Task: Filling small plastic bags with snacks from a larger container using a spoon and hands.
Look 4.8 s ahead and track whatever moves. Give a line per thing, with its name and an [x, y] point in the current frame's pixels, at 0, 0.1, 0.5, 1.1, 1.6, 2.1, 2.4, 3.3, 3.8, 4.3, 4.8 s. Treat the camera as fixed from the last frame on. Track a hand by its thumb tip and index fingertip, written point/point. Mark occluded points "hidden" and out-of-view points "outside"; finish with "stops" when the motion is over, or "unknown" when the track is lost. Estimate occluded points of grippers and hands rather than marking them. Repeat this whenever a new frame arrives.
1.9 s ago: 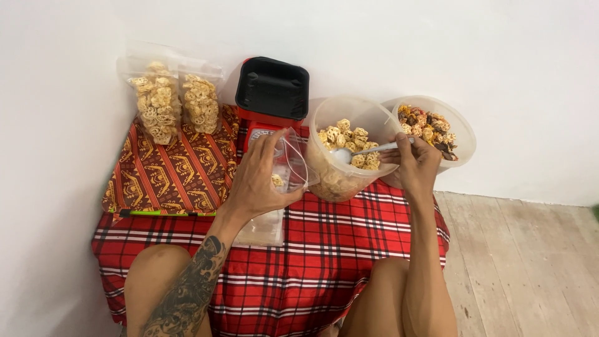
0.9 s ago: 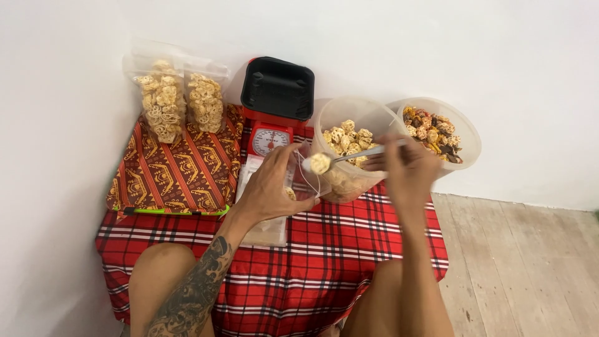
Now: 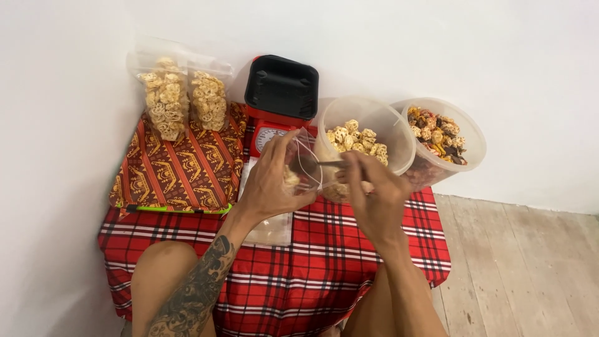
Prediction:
clear zip bag with snacks: [299, 168] [299, 168] [299, 167] [292, 162] [293, 158] [329, 195] [329, 195] [330, 185] [332, 187] [327, 187] [323, 185]
metal spoon: [331, 164] [333, 162] [331, 165] [369, 161] [381, 165] stops
left hand: [317, 194]/[300, 130] [318, 194]/[300, 130] [319, 191]/[300, 126] [319, 182]/[287, 120] [327, 171]/[276, 118] [296, 152]/[287, 124] [293, 152]/[289, 126] [324, 197]/[321, 179] [325, 190]/[324, 175] [322, 182]/[320, 183] [321, 178]/[317, 181]
right hand: [347, 156]/[341, 155] [353, 155]/[346, 154] [339, 161]/[333, 160] [375, 150]/[376, 158] [308, 189]/[313, 178] [348, 203]/[348, 201] [349, 205]/[348, 205] [353, 189]/[349, 186] [335, 186]/[337, 179] [323, 194]/[327, 183] [324, 194]/[326, 182]

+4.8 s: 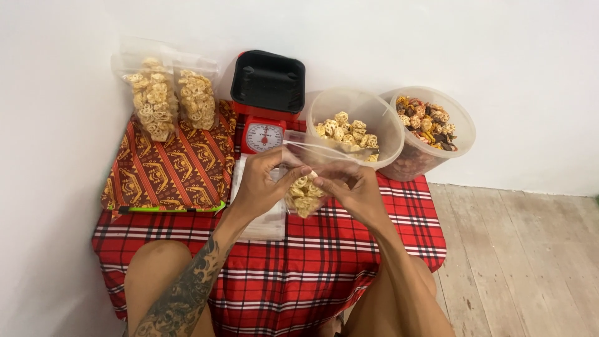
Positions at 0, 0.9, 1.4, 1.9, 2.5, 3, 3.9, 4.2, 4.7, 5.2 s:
clear zip bag with snacks: [312, 175] [295, 151] [317, 148] [308, 166] [313, 177] [294, 164] [305, 178] [288, 171] [285, 171] [284, 169]
metal spoon: [366, 152] [366, 152] [366, 152] [366, 152] [366, 152] [366, 152] [366, 152] [363, 154] [358, 158] [350, 145]
left hand: [309, 168]/[305, 171] [294, 147]/[288, 151] [293, 150]/[276, 121] [307, 167]/[299, 164] [313, 177]/[309, 174] [337, 185]/[269, 119] [318, 210]/[305, 133] [305, 198]/[288, 125] [305, 193]/[284, 119] [301, 193]/[281, 120]
right hand: [313, 184]/[314, 172] [321, 165]/[333, 150] [307, 175]/[307, 140] [312, 179]/[311, 164] [317, 178]/[317, 170] [302, 176]/[308, 180] [329, 162]/[321, 176] [380, 138]/[386, 135] [361, 155]/[360, 150] [350, 135]/[352, 139]

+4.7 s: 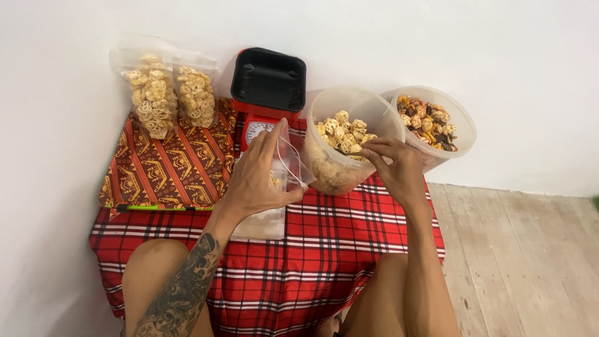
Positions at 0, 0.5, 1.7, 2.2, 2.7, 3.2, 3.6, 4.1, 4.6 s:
metal spoon: [358, 155] [350, 143] [368, 133] [357, 138] [359, 139] [357, 136] [367, 133] [371, 133] [329, 137]
left hand: [305, 191]/[285, 117] [301, 191]/[282, 118] [302, 192]/[283, 120] [306, 193]/[283, 120] [303, 193]/[282, 121] [304, 194]/[282, 122] [302, 193]/[284, 123] [309, 199]/[293, 132] [311, 192]/[289, 126]
right hand: [361, 154]/[360, 149] [350, 134]/[352, 138] [399, 124]/[390, 124] [376, 125]/[369, 130] [377, 124]/[370, 128] [380, 121]/[371, 125] [396, 120]/[388, 123] [405, 117]/[398, 119] [360, 122]/[350, 127]

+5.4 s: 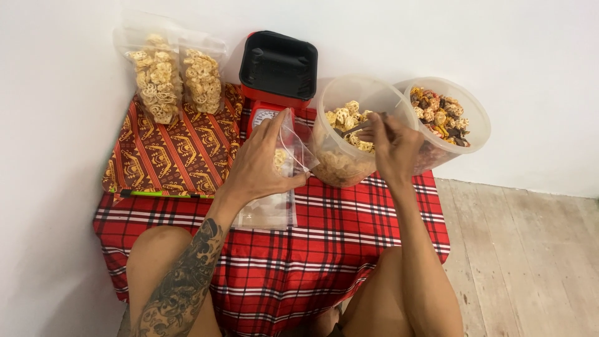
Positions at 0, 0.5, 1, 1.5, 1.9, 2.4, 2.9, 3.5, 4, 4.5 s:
metal spoon: [358, 127] [363, 130] [388, 119] [328, 136] [312, 145] [400, 121] [394, 122] [386, 139] [369, 134] [389, 135]
left hand: [310, 181]/[286, 108] [311, 180]/[288, 110] [315, 185]/[295, 113] [314, 175]/[296, 100] [311, 177]/[295, 105] [307, 177]/[288, 102] [306, 179]/[290, 105] stops
right hand: [372, 116]/[367, 117] [390, 117]/[381, 120] [428, 111]/[419, 110] [341, 130]/[333, 128] [322, 142]/[316, 144] [415, 112]/[415, 110] [407, 108]/[405, 115] [395, 119]/[396, 125] [387, 119]/[381, 126] [417, 120]/[407, 123]

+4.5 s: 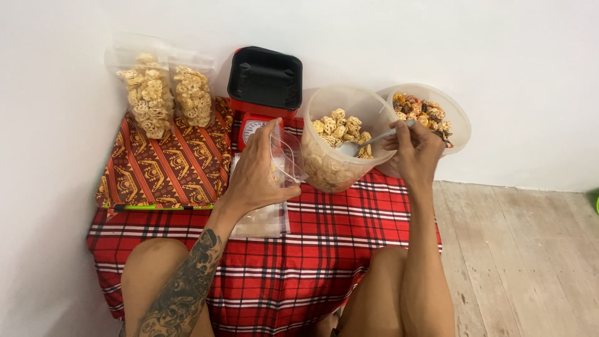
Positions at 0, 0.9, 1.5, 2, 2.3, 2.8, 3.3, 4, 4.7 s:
metal spoon: [375, 139] [371, 137] [368, 131] [302, 152] [294, 157] [294, 153] [301, 151] [297, 161] [288, 162]
left hand: [296, 186]/[279, 116] [297, 187]/[279, 117] [300, 191]/[287, 120] [295, 189]/[291, 119] [297, 186]/[290, 122] [301, 184]/[285, 123] [296, 188]/[286, 127] [295, 189]/[290, 129] [304, 176]/[285, 120]
right hand: [401, 124]/[392, 127] [399, 122]/[388, 126] [402, 114]/[391, 117] [311, 150]/[308, 151] [297, 157]/[293, 156] [299, 160]/[293, 155] [316, 154]/[309, 151] [304, 162]/[299, 160] [293, 165]/[288, 162]

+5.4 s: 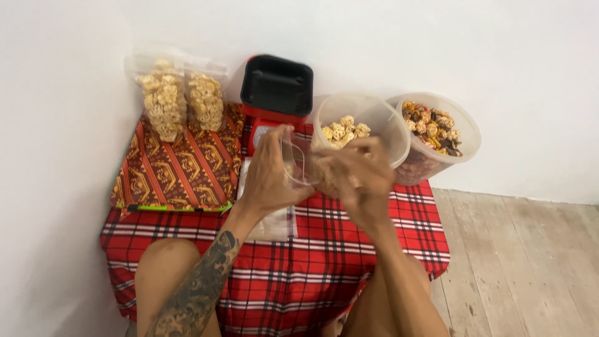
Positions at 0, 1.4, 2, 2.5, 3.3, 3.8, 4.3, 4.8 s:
metal spoon: [312, 157] [362, 139] [372, 138] [376, 139] [333, 145] [380, 134] [365, 147] [375, 145]
left hand: [311, 181]/[292, 127] [309, 187]/[293, 134] [309, 188]/[295, 136] [311, 194]/[299, 138] [315, 189]/[299, 135] [312, 185]/[296, 130] [313, 190]/[296, 134] [314, 190]/[298, 135]
right hand: [330, 157]/[323, 160] [383, 126]/[375, 127] [402, 125]/[394, 128] [408, 120]/[398, 125] [352, 129]/[346, 132] [411, 116]/[400, 117] [380, 135]/[372, 139] [403, 131]/[394, 134]

